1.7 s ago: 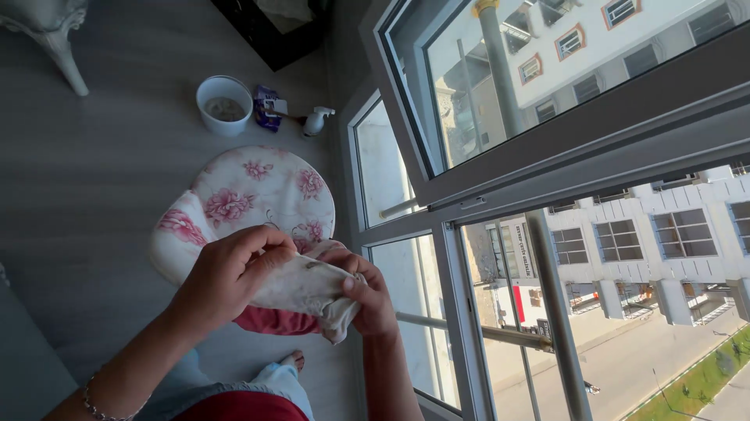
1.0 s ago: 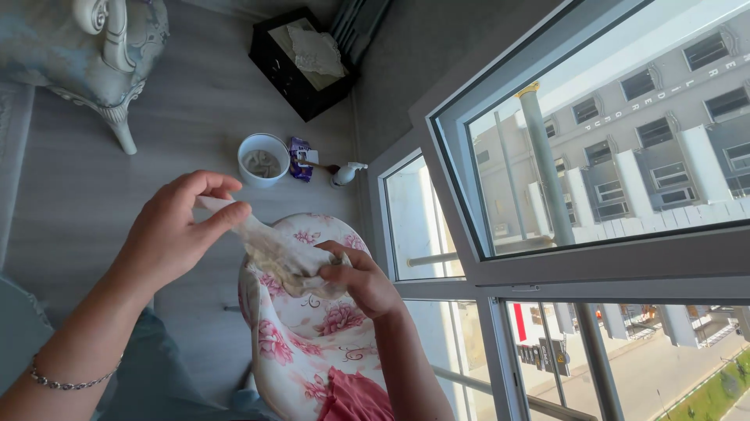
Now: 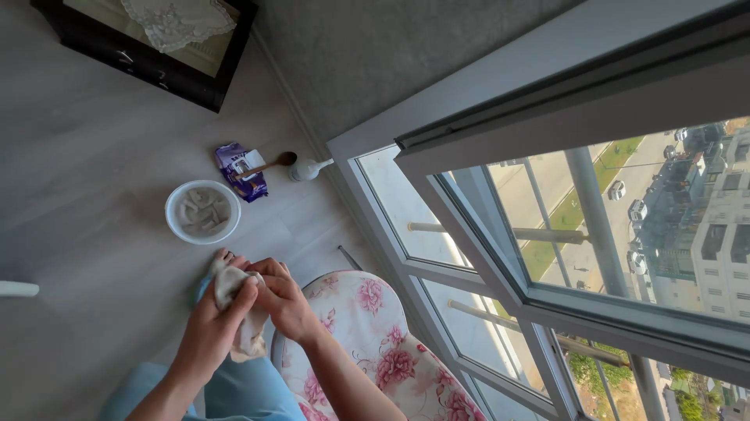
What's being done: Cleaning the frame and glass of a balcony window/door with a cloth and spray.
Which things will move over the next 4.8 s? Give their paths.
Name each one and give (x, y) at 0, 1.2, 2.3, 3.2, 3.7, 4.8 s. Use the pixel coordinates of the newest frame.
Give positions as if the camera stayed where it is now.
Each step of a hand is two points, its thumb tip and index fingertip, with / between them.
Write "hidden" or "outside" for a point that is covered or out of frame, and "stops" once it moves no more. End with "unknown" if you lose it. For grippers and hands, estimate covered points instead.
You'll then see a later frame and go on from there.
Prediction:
stained white cleaning cloth: (241, 309) (335, 218) outside outside (490, 345) (481, 335)
white spray bottle: (305, 171) (356, 231) outside outside outside (566, 387)
left hand: (246, 282)/(215, 250) (325, 195)/(327, 189) outside (539, 414)/(535, 399) (496, 330)/(489, 320) (486, 329)/(478, 325)
right hand: (252, 285)/(241, 284) (368, 246)/(373, 242) outside outside (594, 387)/(588, 381) (568, 372)/(563, 365)

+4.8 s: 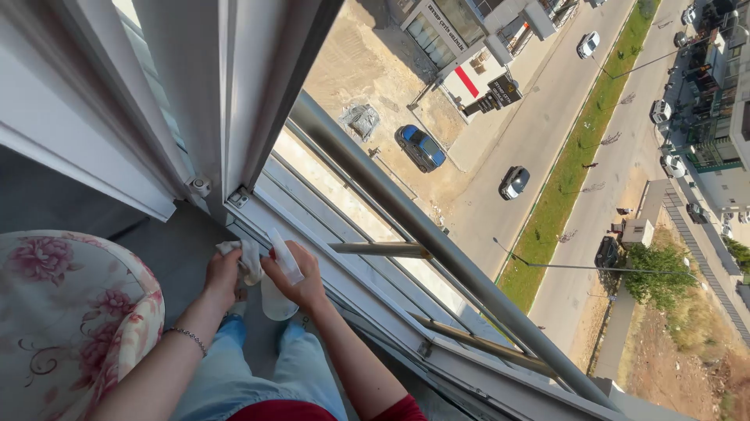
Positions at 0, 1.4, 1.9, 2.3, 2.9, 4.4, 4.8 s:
stained white cleaning cloth: (246, 260) (291, 370) hidden hidden hidden hidden (294, 417)
white spray bottle: (279, 284) (323, 392) (282, 355) (248, 324) (266, 361) (302, 410) outside
left hand: (241, 250)/(245, 249) (300, 377)/(296, 392) (268, 353)/(278, 357) (240, 329)/(251, 324) (258, 363)/(272, 367) (290, 402)/(300, 413) (309, 419)/outside
right hand: (265, 264)/(274, 257) (388, 352)/(386, 356) (291, 300)/(299, 301) (224, 261)/(239, 267) (261, 292)/(271, 302) (324, 342)/(331, 353) (379, 377)/(379, 381)

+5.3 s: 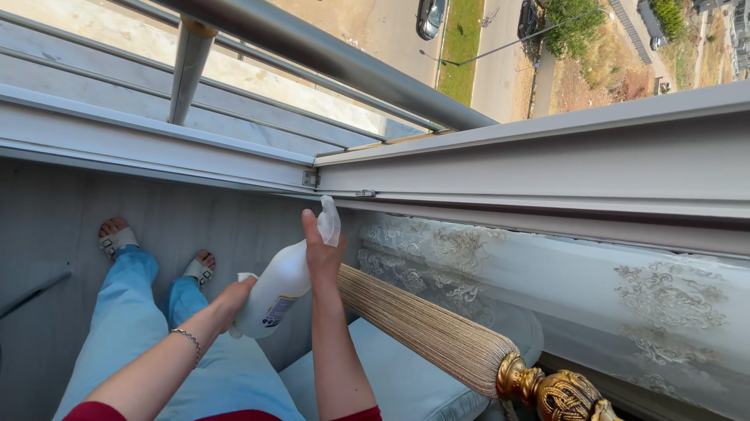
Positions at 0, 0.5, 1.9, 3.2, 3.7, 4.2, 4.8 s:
stained white cleaning cloth: (244, 281) (217, 293) (167, 244) outside hidden hidden hidden
white spray bottle: (281, 283) (255, 289) (228, 253) stops
left hand: (256, 282)/(259, 292) (221, 292)/(218, 290) (138, 233)/(152, 236) outside outside outside outside
right hand: (306, 213)/(311, 222) (275, 270)/(279, 263) (160, 252)/(165, 202) outside outside outside outside

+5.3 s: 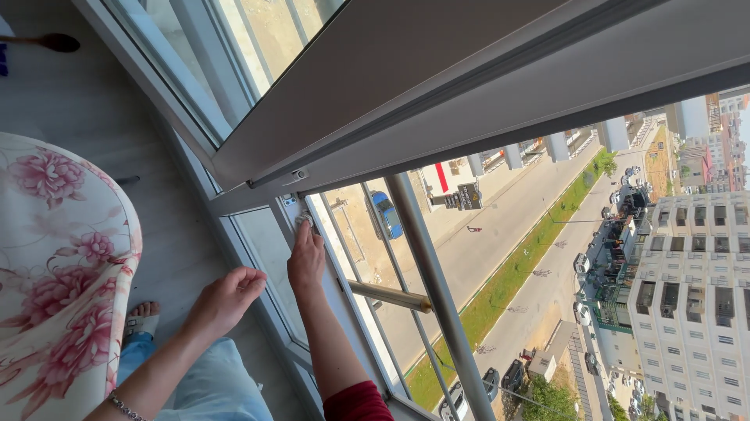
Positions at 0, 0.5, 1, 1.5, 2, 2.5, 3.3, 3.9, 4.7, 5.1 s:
stained white cleaning cloth: (302, 222) (310, 197) (297, 197) (304, 209) (284, 221) (326, 328) (351, 391) (341, 390) (345, 392) (347, 384)
left hand: (264, 280)/(261, 280) (260, 282)/(259, 281) (264, 283)/(264, 282) (267, 289)/(264, 287) (257, 302)/(254, 300) (255, 316)/(251, 312) (286, 348)/(280, 350) (302, 368)/(299, 364) (317, 392)/(312, 385) (311, 384)/(307, 378)
right hand: (301, 251)/(306, 219) (300, 222)/(308, 198) (297, 202)/(300, 190) (288, 234)/(295, 212) (282, 228)/(294, 212) (330, 334)/(336, 318) (351, 400)/(367, 388) (347, 397)/(370, 388) (354, 395)/(357, 389) (351, 392)/(361, 383)

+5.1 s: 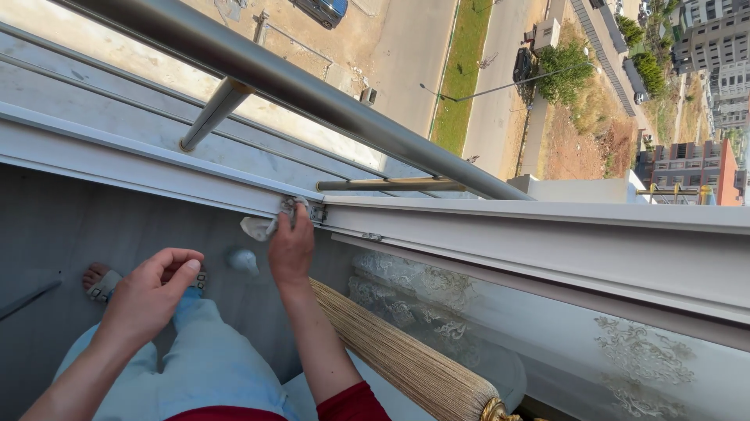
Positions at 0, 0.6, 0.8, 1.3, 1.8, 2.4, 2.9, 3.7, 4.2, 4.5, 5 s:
stained white cleaning cloth: (270, 221) (284, 219) (286, 227) (297, 222) (236, 202) (230, 207) (236, 244) (253, 224) (270, 239) (240, 274) (238, 278)
left hand: (196, 261)/(199, 256) (232, 262)/(233, 256) (229, 267)/(229, 262) (234, 270)/(237, 266) (230, 270)/(232, 265) (197, 264)/(199, 260) (200, 220)/(195, 200) (237, 237)/(234, 211) (257, 248)/(250, 240) (253, 243)/(259, 237) (233, 241)/(238, 229)
right hand: (282, 225)/(283, 210) (306, 207)/(313, 203) (302, 216)/(315, 211) (300, 225)/(311, 202) (244, 209)/(237, 195) (246, 216)/(235, 197) (290, 201)/(222, 201) (270, 211)/(257, 188) (290, 223)/(276, 194) (261, 253)/(261, 238) (255, 231)/(244, 227)

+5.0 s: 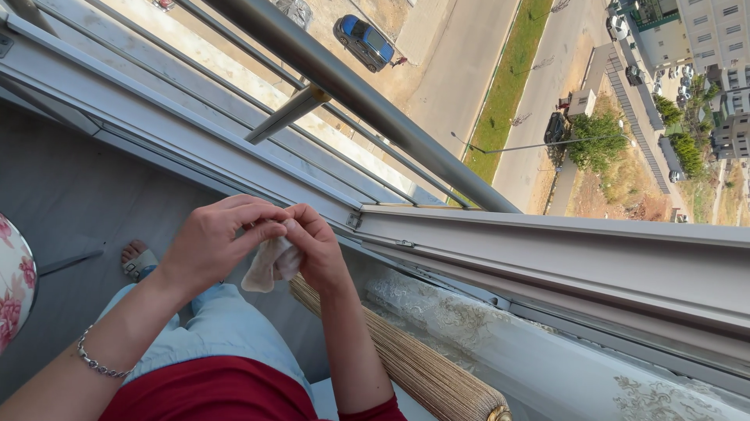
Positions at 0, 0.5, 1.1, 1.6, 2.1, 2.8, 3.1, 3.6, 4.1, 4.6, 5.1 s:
stained white cleaning cloth: (272, 262) (305, 237) (345, 221) (312, 221) (322, 244) (220, 205) (191, 189) (203, 175) (77, 137) (62, 134) (229, 212)
left hand: (276, 225)/(281, 215) (295, 197)/(290, 196) (236, 194)/(233, 196) (227, 187)/(225, 192) (232, 188)/(232, 193) (198, 190)/(200, 193) (115, 212)/(121, 213) (154, 202)/(161, 206) (35, 183)/(50, 186) (87, 216)/(96, 215) (135, 214)/(144, 214)
right hand: (293, 222)/(284, 219) (305, 212)/(306, 200) (300, 204)/(300, 201) (291, 203)/(293, 194) (299, 205)/(296, 203) (196, 165)/(200, 163) (181, 156)/(186, 152) (183, 143)/(187, 138) (43, 89)/(54, 82) (23, 87)/(25, 81) (234, 192)/(233, 189)

